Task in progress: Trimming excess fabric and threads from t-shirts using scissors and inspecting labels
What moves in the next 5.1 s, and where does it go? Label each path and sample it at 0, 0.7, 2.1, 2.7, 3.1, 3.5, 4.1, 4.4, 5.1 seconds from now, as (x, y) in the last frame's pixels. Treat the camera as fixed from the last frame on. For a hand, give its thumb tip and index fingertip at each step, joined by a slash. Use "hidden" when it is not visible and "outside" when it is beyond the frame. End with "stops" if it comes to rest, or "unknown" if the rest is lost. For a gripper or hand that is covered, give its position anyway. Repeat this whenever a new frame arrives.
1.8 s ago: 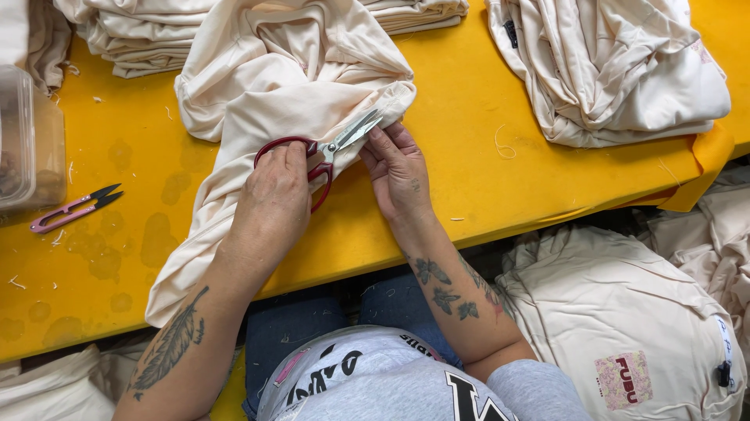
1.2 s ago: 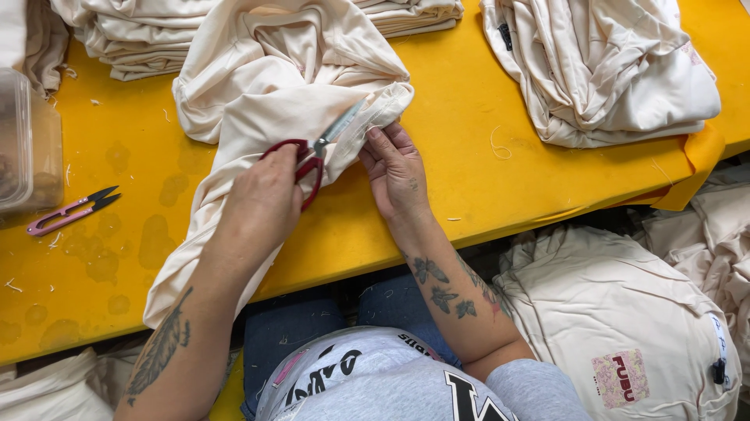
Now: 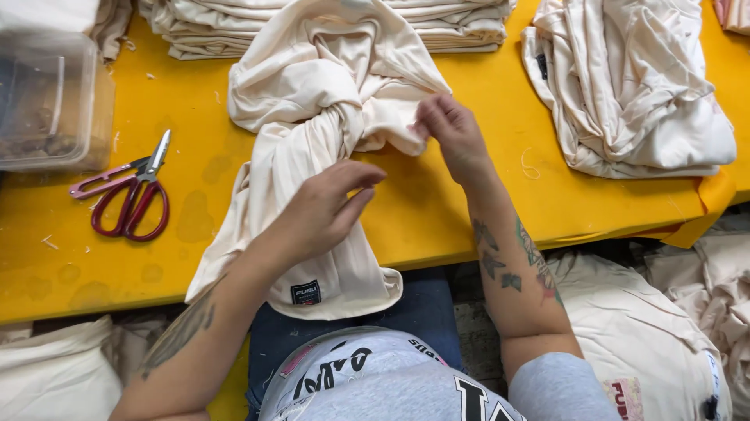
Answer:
red-handled scissors: (145, 177) (145, 177) (145, 177) (145, 177) (160, 178) (261, 150) (349, 158) (335, 158) (336, 160)
cream t-shirt with black label: (322, 140) (338, 138) (334, 165) (335, 169) (339, 167) stops
left hand: (361, 186)/(376, 168) (353, 128)/(354, 118) (273, 95)/(263, 76) (150, 178)/(139, 162) (153, 205)/(135, 207) (276, 183)/(270, 160) (330, 177)/(333, 154) (302, 188)/(313, 151) (299, 189)/(314, 161)
right hand: (424, 107)/(421, 112) (426, 131)/(422, 146) (441, 92)/(435, 73) (421, 149)/(410, 147) (417, 129)/(416, 135) (416, 135)/(417, 135) (394, 139)/(394, 128) (393, 137)/(393, 128) (389, 139)/(388, 129)

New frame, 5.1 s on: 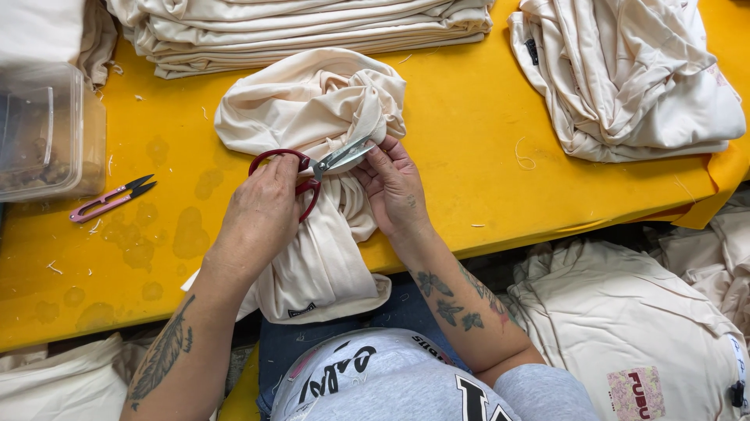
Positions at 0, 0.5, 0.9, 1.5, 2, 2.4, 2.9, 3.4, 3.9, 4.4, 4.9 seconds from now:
red-handled scissors: (318, 168) (299, 167) (304, 164) (310, 170) (203, 151) (166, 180) (167, 189) stops
cream t-shirt with black label: (326, 175) (325, 176) (325, 176) (325, 178) (323, 175) (330, 182) (324, 186) (342, 194) (347, 192) (353, 191) (353, 192)
left hand: (285, 199)/(297, 170) (271, 196)/(275, 158) (277, 194)/(280, 163) (282, 197)/(290, 165) (194, 192)/(186, 158) (199, 176)/(182, 150) (303, 106)/(284, 65) (326, 162)/(330, 147) (271, 161)/(275, 148) (289, 169)/(279, 142) (292, 179)/(287, 155)
right hand: (369, 143)/(368, 133) (369, 147)/(371, 130) (366, 150)/(369, 132) (358, 158)/(363, 135) (429, 137)/(409, 127) (451, 127)/(475, 107) (366, 100)/(356, 105) (374, 160)/(377, 152) (440, 139)/(435, 118) (440, 157)/(453, 132) (391, 158)/(395, 144)

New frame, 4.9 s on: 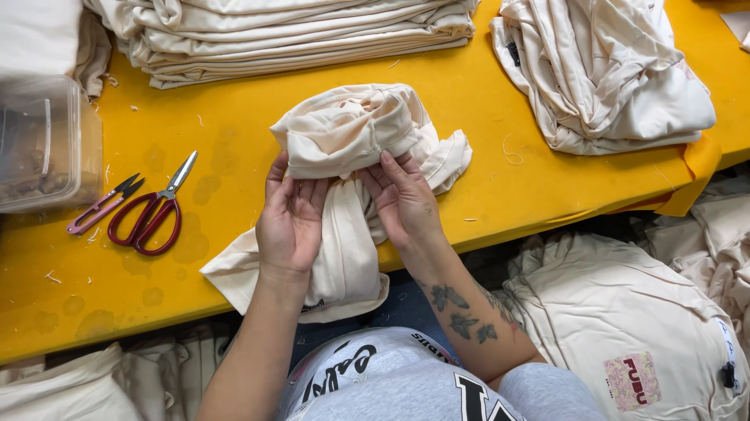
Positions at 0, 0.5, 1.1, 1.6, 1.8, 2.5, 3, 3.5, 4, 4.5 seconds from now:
red-handled scissors: (168, 194) (168, 194) (168, 194) (168, 194) (168, 194) (161, 184) (289, 177) (301, 172) stops
left hand: (289, 177)/(284, 154) (344, 143)/(338, 144) (337, 143)/(328, 128) (342, 128)/(315, 99) (326, 134)/(311, 100) (163, 221)/(152, 220) (262, 208)/(267, 158) (274, 201)/(282, 154) (272, 204)/(279, 159) (267, 205)/(276, 173)
right hand: (385, 153)/(387, 139) (362, 147)/(379, 124) (349, 151)/(363, 132) (346, 154)/(359, 134) (341, 155)/(354, 137) (357, 158)/(363, 130) (348, 165)/(357, 144) (349, 166)/(357, 149) stops

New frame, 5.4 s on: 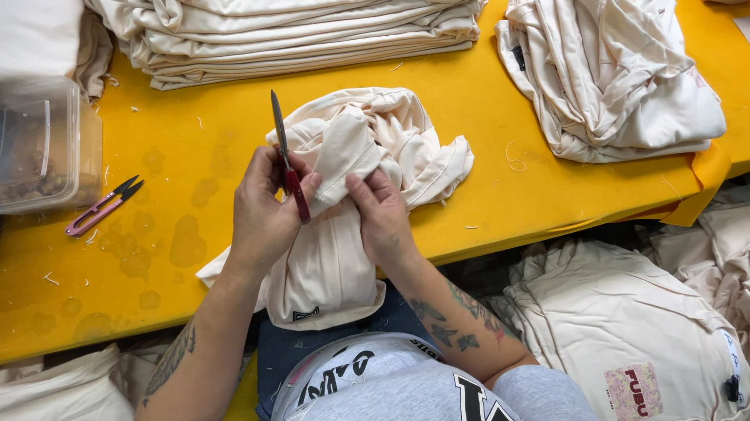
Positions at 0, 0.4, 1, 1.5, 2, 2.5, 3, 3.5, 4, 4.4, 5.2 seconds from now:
red-handled scissors: (287, 167) (271, 202) (273, 186) (269, 219) (281, 227) (284, 222) (294, 216) stops
left hand: (320, 175)/(299, 167) (292, 207)/(276, 197) (297, 194)/(284, 182) (265, 241)/(263, 208) (267, 250)/(264, 223) (272, 245)/(269, 217) (275, 241)/(279, 214) (275, 241)/(280, 210) (274, 242)/(281, 211) (267, 245)/(276, 219) (271, 245)/(279, 214)
right hand: (343, 177)/(343, 163) (437, 138)/(400, 119) (417, 162)/(399, 139) (355, 194)/(359, 168) (333, 214)/(347, 191) (343, 195)/(343, 188) (354, 191)/(351, 184) (352, 201)/(356, 188) (351, 198)/(355, 184) (348, 201)/(353, 186) (337, 206)/(344, 189)

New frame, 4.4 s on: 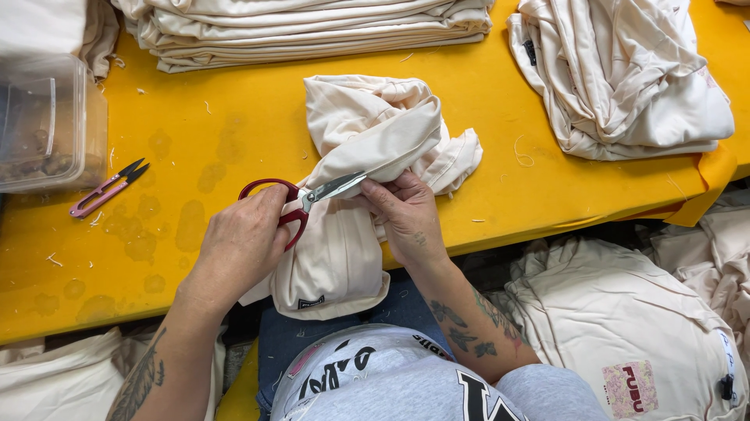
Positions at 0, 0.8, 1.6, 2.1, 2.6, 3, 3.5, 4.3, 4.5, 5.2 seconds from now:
red-handled scissors: (306, 199) (310, 197) (308, 199) (305, 201) (301, 206) (303, 208) (301, 212) (281, 222) (287, 221) (299, 216)
left hand: (277, 226)/(286, 201) (280, 227)/(289, 196) (285, 227)/(291, 193) (285, 234)/(289, 203) (277, 236)/(283, 209) (283, 239)/(286, 208) (284, 245)/(287, 214) (262, 250)/(262, 219) (269, 250)/(269, 218) (282, 248)/(285, 221)
right hand: (360, 184)/(366, 170) (350, 189)/(357, 172) (362, 181)/(367, 162) (346, 189)/(348, 170) (364, 173)/(365, 156) (353, 187)/(357, 172) (345, 194)/(349, 177) stops

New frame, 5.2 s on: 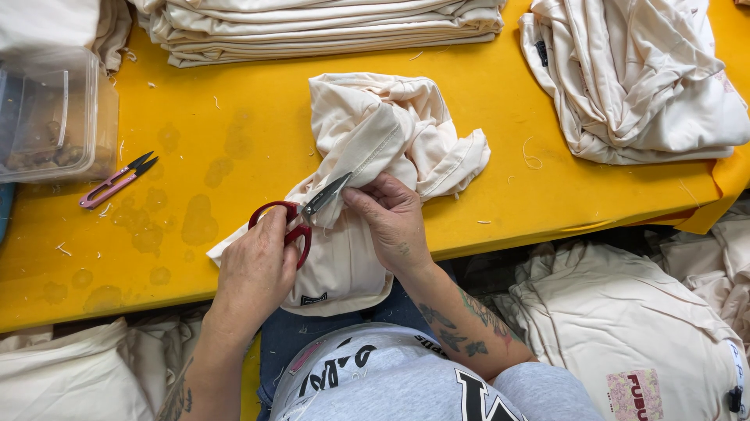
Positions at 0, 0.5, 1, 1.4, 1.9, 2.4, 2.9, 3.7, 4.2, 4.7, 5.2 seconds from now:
red-handled scissors: (304, 212) (295, 213) (289, 213) (292, 213) (296, 210) (272, 202) (277, 197) (295, 203) stops
left hand: (286, 244)/(290, 217) (285, 245)/(288, 205) (283, 246)/(283, 201) (289, 244)/(288, 200) (317, 214)/(291, 196) (286, 212)/(269, 195) (283, 214)/(274, 186) (283, 232)/(280, 197) (281, 235)/(281, 200) (282, 238)/(283, 210) (280, 238)/(281, 212)
right hand: (347, 191)/(351, 175) (358, 182)/(392, 127) (358, 182)/(399, 124) (369, 166)/(366, 148) (335, 194)/(328, 182) (378, 157)/(386, 121) (355, 173)/(382, 131) (341, 183)/(343, 169) (344, 182)/(340, 168) (342, 188)/(338, 175) (349, 174)/(349, 158)

